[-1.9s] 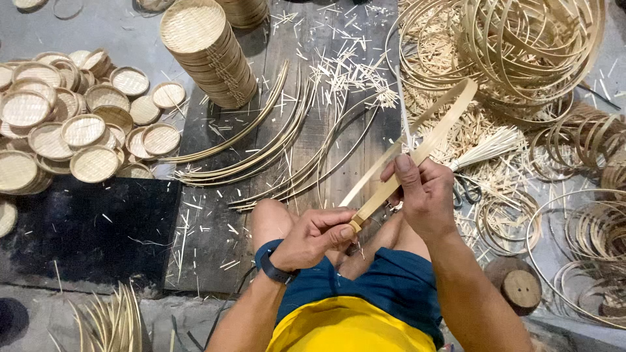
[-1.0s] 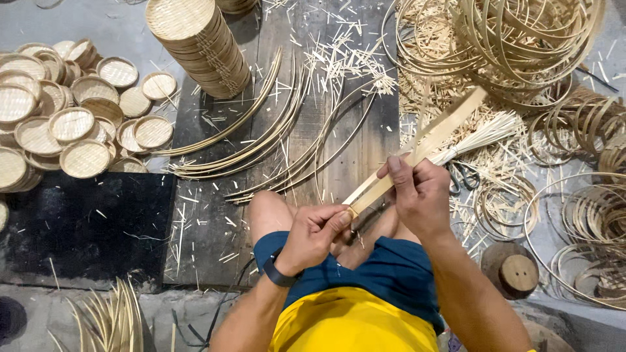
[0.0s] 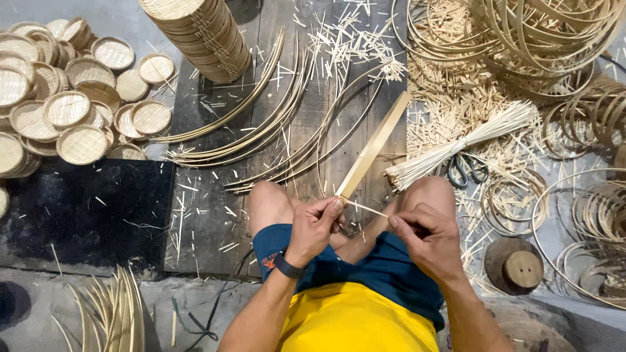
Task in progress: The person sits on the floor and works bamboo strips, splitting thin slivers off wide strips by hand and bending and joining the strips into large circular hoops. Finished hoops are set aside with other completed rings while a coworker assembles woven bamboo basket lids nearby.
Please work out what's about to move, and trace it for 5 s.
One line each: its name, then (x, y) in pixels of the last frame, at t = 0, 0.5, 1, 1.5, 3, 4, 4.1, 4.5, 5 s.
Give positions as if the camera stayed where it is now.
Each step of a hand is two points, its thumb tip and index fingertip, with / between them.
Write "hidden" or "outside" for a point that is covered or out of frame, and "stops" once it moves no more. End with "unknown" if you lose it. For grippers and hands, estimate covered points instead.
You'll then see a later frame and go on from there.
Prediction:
large bamboo hoop: (372, 152) (388, 173) (387, 181) (387, 193) (362, 165) (346, 151) (353, 153) (402, 167) (346, 151)
thin bamboo binding sliver: (368, 208) (344, 204) (324, 160) (330, 201) (341, 183) (314, 174) hidden hidden hidden
left hand: (339, 203)/(348, 202) (353, 221)/(358, 229) (365, 221)/(370, 220) (366, 235)/(366, 246) (363, 210)/(365, 211) (349, 198)/(357, 194) (354, 202)/(365, 195) (365, 208)/(368, 212) (358, 197)/(359, 197)
right hand: (394, 220)/(393, 219) (338, 187)/(352, 189) (383, 209)/(384, 201) (338, 188)/(340, 187) (370, 211)/(372, 199) (358, 201)/(353, 190) (363, 199)/(361, 190) (377, 188)/(374, 199) (364, 198)/(360, 184)

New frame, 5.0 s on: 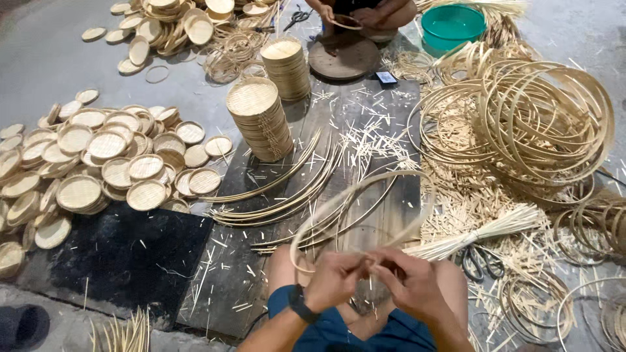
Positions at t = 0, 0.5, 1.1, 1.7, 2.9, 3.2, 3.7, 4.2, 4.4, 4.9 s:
large bamboo hoop: (362, 223) (352, 234) (338, 225) (367, 320) (274, 263) (282, 264) (281, 266) (282, 270) stops
left hand: (370, 267)/(371, 267) (327, 253)/(324, 237) (325, 267)/(323, 270) (350, 266)/(349, 266) (363, 249)/(366, 256) (385, 245)/(391, 244) (381, 239)/(384, 250) (385, 245)/(379, 261) (384, 248)/(378, 263) (387, 255)/(380, 268)
right hand: (375, 268)/(372, 254) (329, 246)/(320, 241) (321, 265)/(324, 267) (345, 253)/(350, 249) (371, 252)/(367, 247) (379, 257)/(379, 252) (382, 260)/(386, 260) (383, 267)/(383, 265) (383, 266)/(384, 266) (383, 276)/(390, 274)

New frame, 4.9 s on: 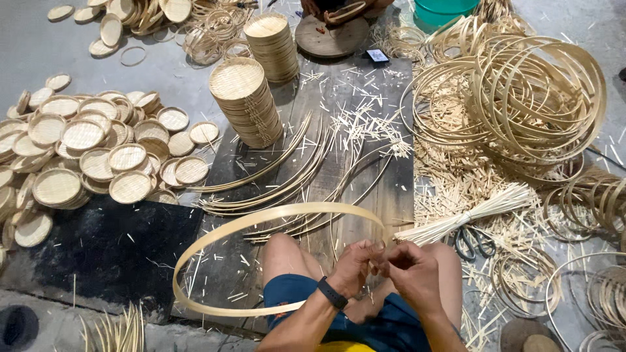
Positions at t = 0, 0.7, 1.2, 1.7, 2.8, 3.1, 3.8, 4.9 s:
large bamboo hoop: (280, 259) (296, 244) (309, 242) (389, 194) (447, 268) (451, 280) (439, 280) (447, 278)
left hand: (383, 240)/(376, 253) (395, 263)/(404, 277) (401, 271)/(397, 284) (377, 234)/(370, 230) (369, 216)/(375, 232) (359, 204)/(368, 239) (354, 215)/(354, 237) (383, 218)/(383, 238)
right hand: (379, 261)/(386, 259) (394, 280)/(387, 275) (402, 276)/(386, 269) (394, 241)/(387, 231) (375, 238)/(390, 217) (376, 233)/(387, 224) (423, 204)/(442, 213) (404, 224)/(434, 215)

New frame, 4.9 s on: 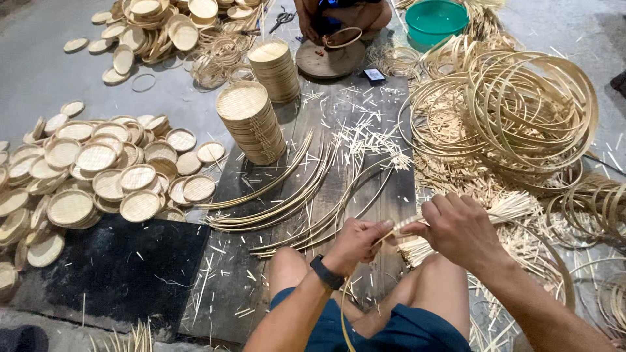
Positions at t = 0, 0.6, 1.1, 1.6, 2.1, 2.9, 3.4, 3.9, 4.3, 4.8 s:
large bamboo hoop: (455, 288) (421, 269) (375, 214) (380, 264) (368, 239) (530, 111) stops
wide greenish bamboo strip: hidden hidden hidden hidden hidden hidden (273, 179) (273, 179) (300, 192) (293, 182)
wide yellow bamboo strip: hidden hidden hidden hidden hidden hidden (273, 179) (273, 179) (303, 192) (295, 182)
left hand: (386, 226)/(387, 246) (326, 217)/(323, 231) (282, 182)/(293, 193) (302, 201)/(307, 218) (284, 202)/(294, 214) (318, 231)/(316, 229) (290, 204)/(274, 187) (275, 199)/(260, 177) (286, 200)/(286, 196) (297, 192)/(292, 194)
right hand: (407, 231)/(435, 222) (491, 178)/(493, 183) (497, 196)/(472, 201) (473, 202)/(466, 220) (462, 240)/(454, 241) (473, 240)/(470, 232) (451, 261)/(447, 253) (447, 241)/(445, 235) (431, 235)/(430, 229) (422, 243)/(419, 237)

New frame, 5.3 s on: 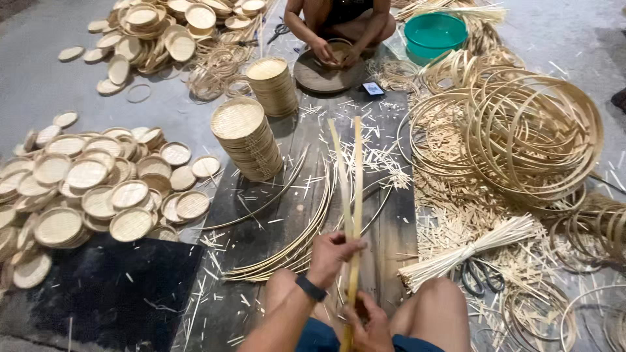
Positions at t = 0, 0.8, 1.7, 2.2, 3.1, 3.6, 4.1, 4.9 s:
wide greenish bamboo strip: (346, 210) (344, 227) (349, 226) (356, 225) (336, 200) (297, 278) (297, 282) (285, 283)
wide yellow bamboo strip: (357, 220) (435, 212) (398, 196) (372, 211) (463, 207) (515, 212) (527, 218) (491, 226)
left hand: (364, 240)/(363, 237) (346, 293)/(351, 282) (353, 268)/(361, 263) (361, 275)/(367, 269) (342, 216)/(349, 192) (380, 268)/(388, 253) (397, 274)/(406, 261) (396, 264)/(398, 264)
right hand: (337, 299)/(343, 276) (417, 302)/(404, 320) (395, 285)/(383, 288) (374, 289)/(365, 283) (415, 290)/(410, 277) (461, 236)/(456, 232) (450, 250)/(445, 244) (447, 244)/(438, 243)

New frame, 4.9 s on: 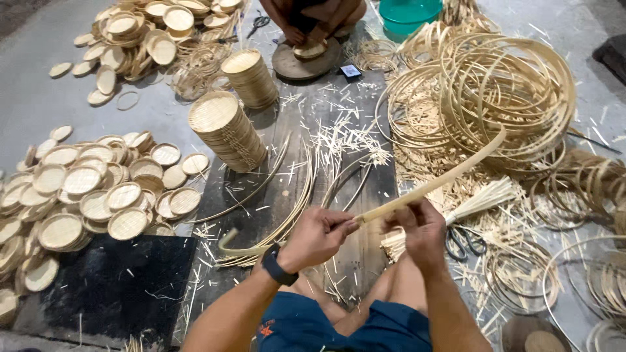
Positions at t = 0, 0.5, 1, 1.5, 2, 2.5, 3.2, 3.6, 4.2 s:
wide greenish bamboo strip: (256, 250) (213, 286) (210, 318) (210, 317) (211, 304) (221, 305) (226, 314) (227, 315) (222, 311)
wide yellow bamboo strip: (440, 181) (385, 183) (353, 206) (353, 202) (358, 190) (356, 172) (368, 179) (371, 184) (366, 178)
thin bamboo tying sliver: hidden hidden (389, 223) (385, 220) (348, 237) (331, 245) (327, 252) (330, 252) (319, 250)
left hand: (355, 223)/(358, 224) (303, 253)/(307, 249) (294, 271)/(297, 272) (298, 263)/(299, 263) (304, 251)/(304, 255) (307, 243)/(308, 247) (314, 254)/(320, 254) (316, 256)/(321, 256) (308, 250)/(314, 248)
right hand: (401, 201)/(395, 202) (389, 228)/(387, 218) (386, 220)/(384, 221) (382, 212)/(378, 209) (338, 238)/(336, 230) (336, 250)/(332, 242) (330, 256)/(327, 250) (334, 255)/(333, 251) (326, 251)/(323, 247)

